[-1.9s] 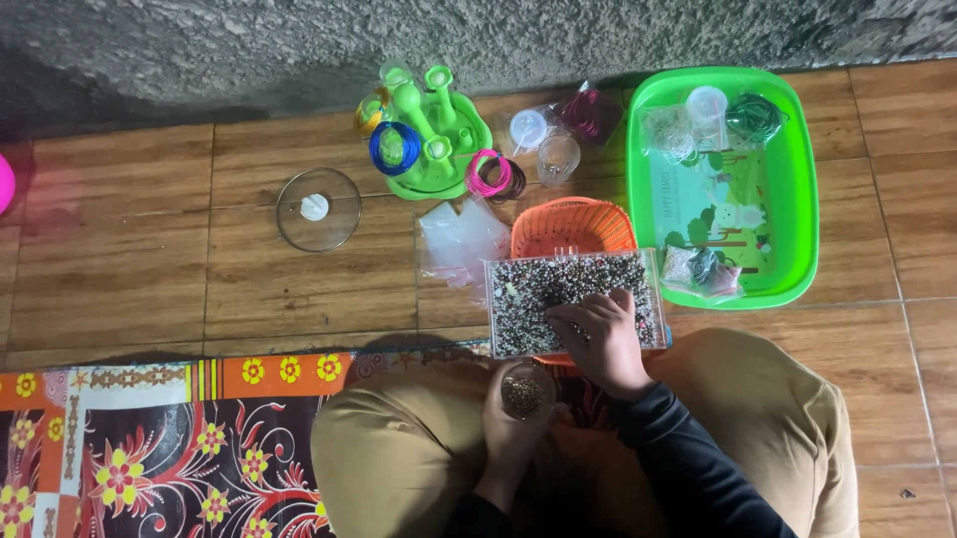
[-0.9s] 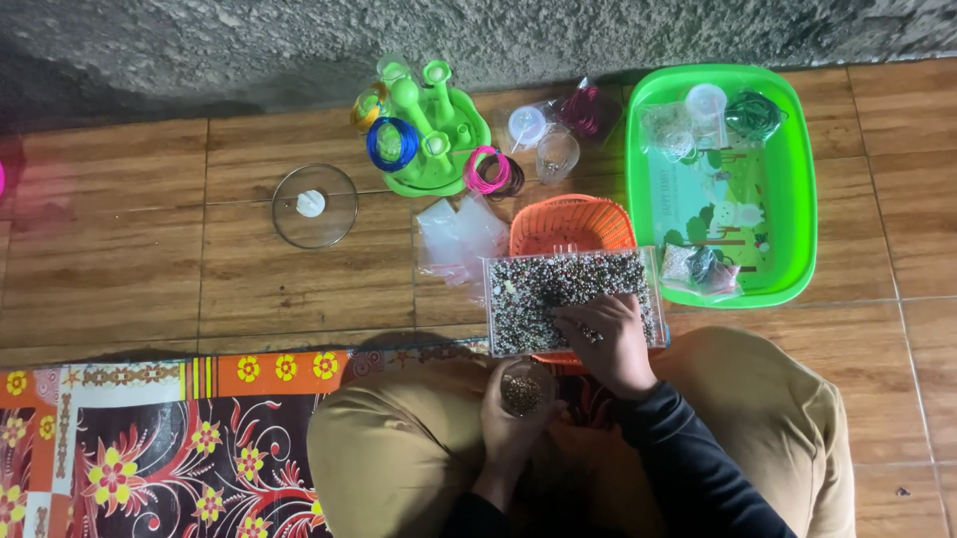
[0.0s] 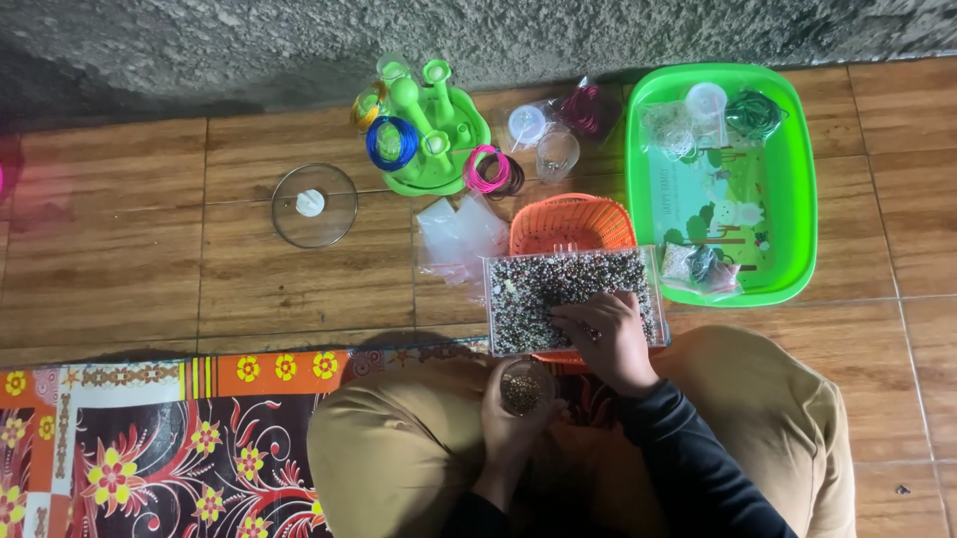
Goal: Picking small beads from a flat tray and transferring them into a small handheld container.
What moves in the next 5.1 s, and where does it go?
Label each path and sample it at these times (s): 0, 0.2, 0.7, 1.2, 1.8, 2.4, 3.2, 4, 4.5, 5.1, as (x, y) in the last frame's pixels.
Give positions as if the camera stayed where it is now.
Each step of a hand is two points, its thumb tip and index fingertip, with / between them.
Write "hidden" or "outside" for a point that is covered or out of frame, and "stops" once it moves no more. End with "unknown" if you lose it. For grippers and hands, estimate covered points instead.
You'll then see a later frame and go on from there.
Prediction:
right hand: (561, 323)/(556, 313) (563, 325)/(558, 316) (570, 330)/(565, 319) (564, 323)/(558, 312) (565, 321)/(561, 312) (566, 319)/(559, 313) (574, 338)/(564, 328) (559, 336)/(555, 331) (578, 335)/(561, 327) (561, 337)/(556, 331)

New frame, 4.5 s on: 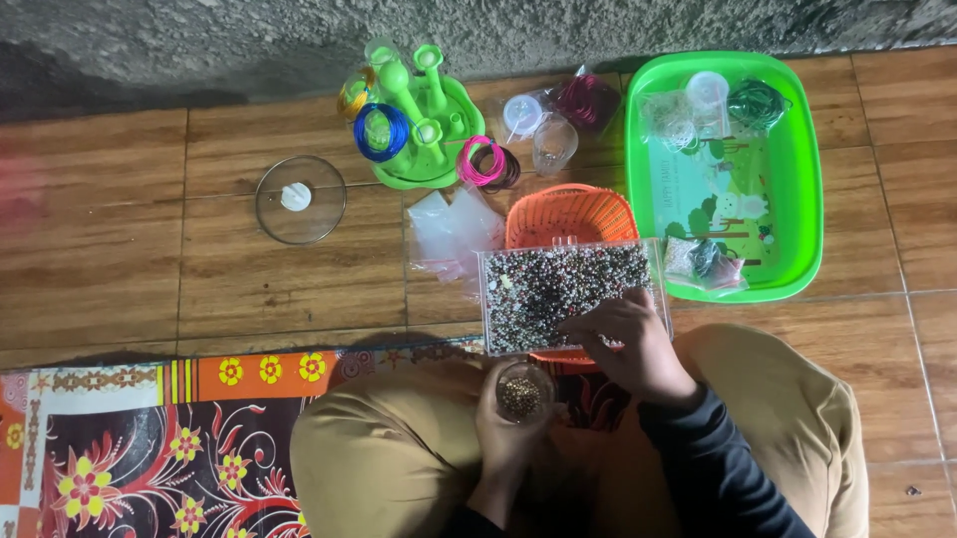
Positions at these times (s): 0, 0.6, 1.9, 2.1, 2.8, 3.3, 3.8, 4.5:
right hand: (580, 338)/(563, 330) (563, 340)/(557, 334) (564, 337)/(555, 333) (567, 342)/(555, 335) (547, 342)/(541, 338) (613, 285)/(613, 281) (563, 310)/(559, 302) (556, 321)/(556, 310)

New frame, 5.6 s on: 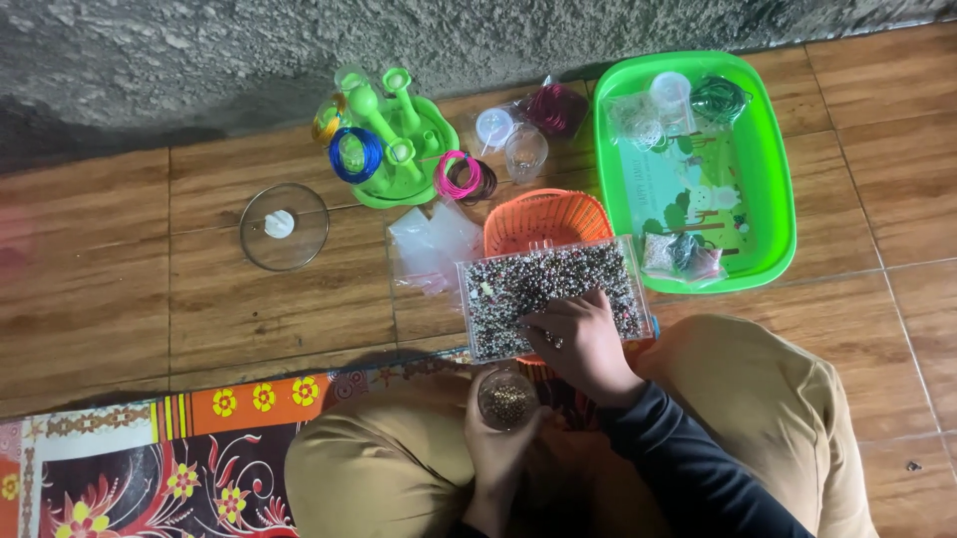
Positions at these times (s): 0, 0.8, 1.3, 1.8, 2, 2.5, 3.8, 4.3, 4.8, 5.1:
right hand: (529, 333)/(525, 322) (535, 358)/(530, 352) (521, 336)/(517, 331) (525, 331)/(524, 325) (523, 335)/(517, 329) (529, 381)/(518, 373) (526, 331)/(519, 322) (525, 329)/(519, 323) (531, 340)/(526, 334) (522, 333)/(516, 326)

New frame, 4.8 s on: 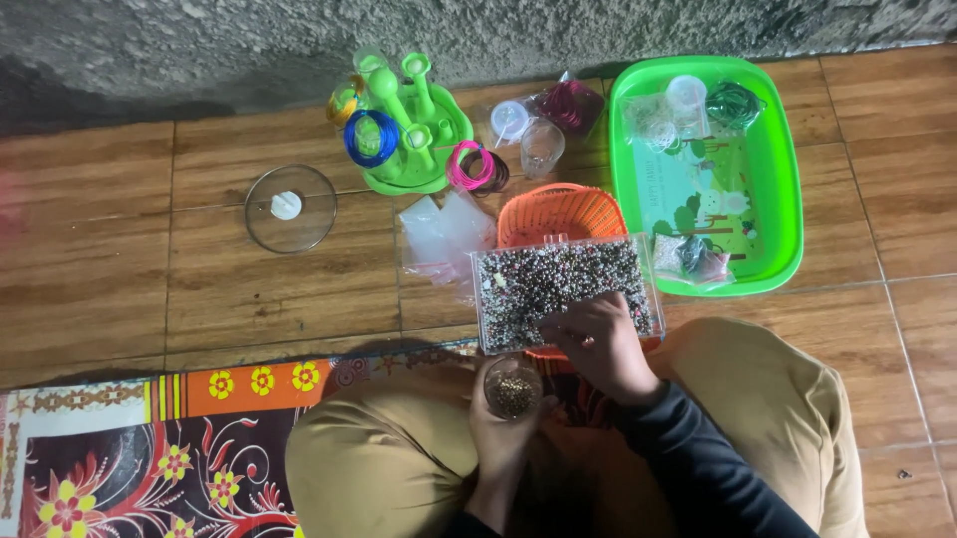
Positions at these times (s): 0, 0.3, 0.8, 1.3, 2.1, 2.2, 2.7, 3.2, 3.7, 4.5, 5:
right hand: (546, 334)/(541, 328) (538, 327)/(532, 320) (537, 321)/(538, 316) (537, 322)/(535, 317) (550, 373)/(546, 367) (551, 372)/(542, 360) (545, 320)/(542, 314) (534, 313)/(530, 304) (526, 314)/(523, 307) (526, 338)/(520, 329) (523, 334)/(522, 325)

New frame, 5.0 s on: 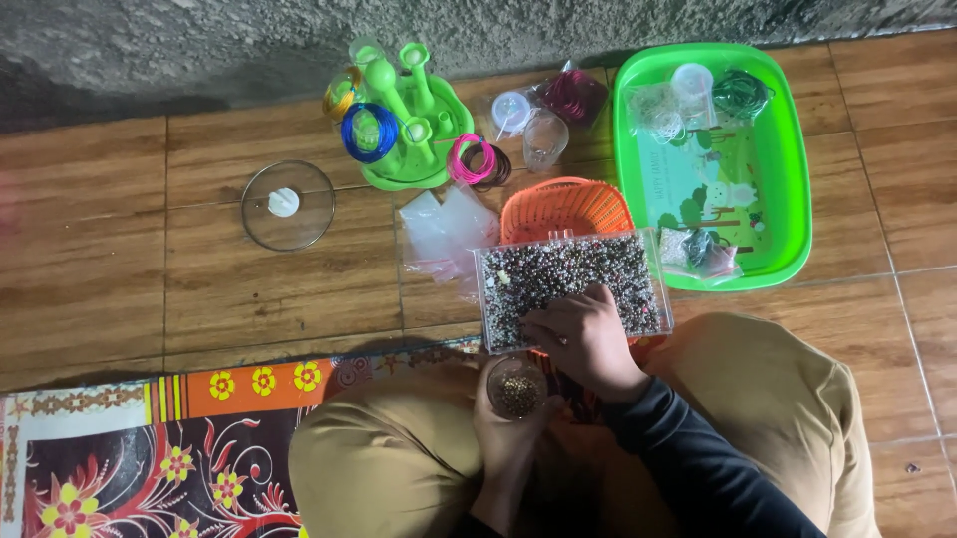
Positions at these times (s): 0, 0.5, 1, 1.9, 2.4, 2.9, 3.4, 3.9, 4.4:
right hand: (527, 331)/(526, 322) (524, 332)/(524, 330) (608, 275)/(592, 262) (577, 299)/(570, 293) (564, 298)/(562, 291) (584, 283)/(582, 281) (581, 284)/(577, 284) (572, 291)/(569, 285) (555, 304)/(550, 298)

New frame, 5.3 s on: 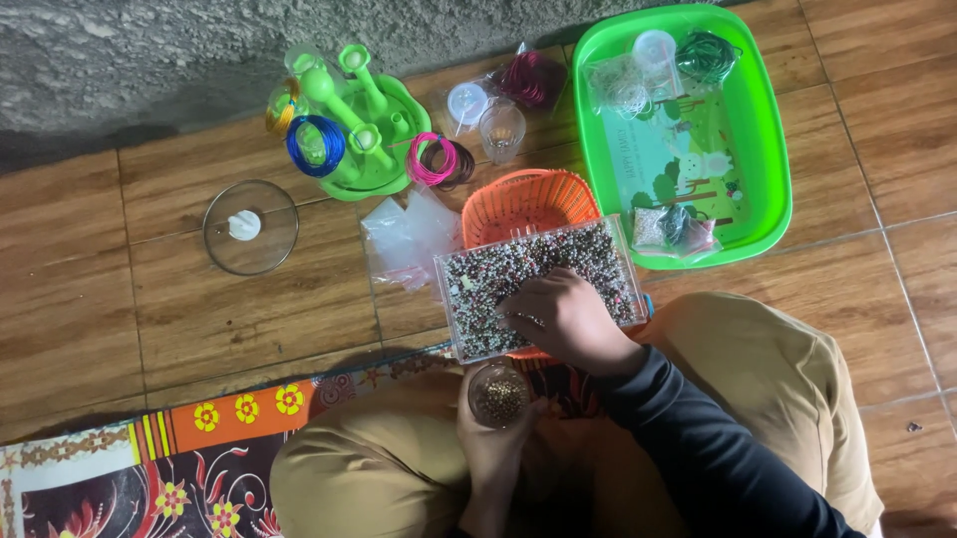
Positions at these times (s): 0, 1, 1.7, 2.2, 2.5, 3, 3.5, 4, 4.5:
right hand: (511, 321)/(505, 310) (512, 324)/(506, 315) (503, 320)/(501, 315) (525, 334)/(518, 328) (505, 324)/(502, 318) (505, 325)/(503, 321) (516, 378)/(510, 372) (515, 377)/(515, 377) (521, 382)/(527, 387)

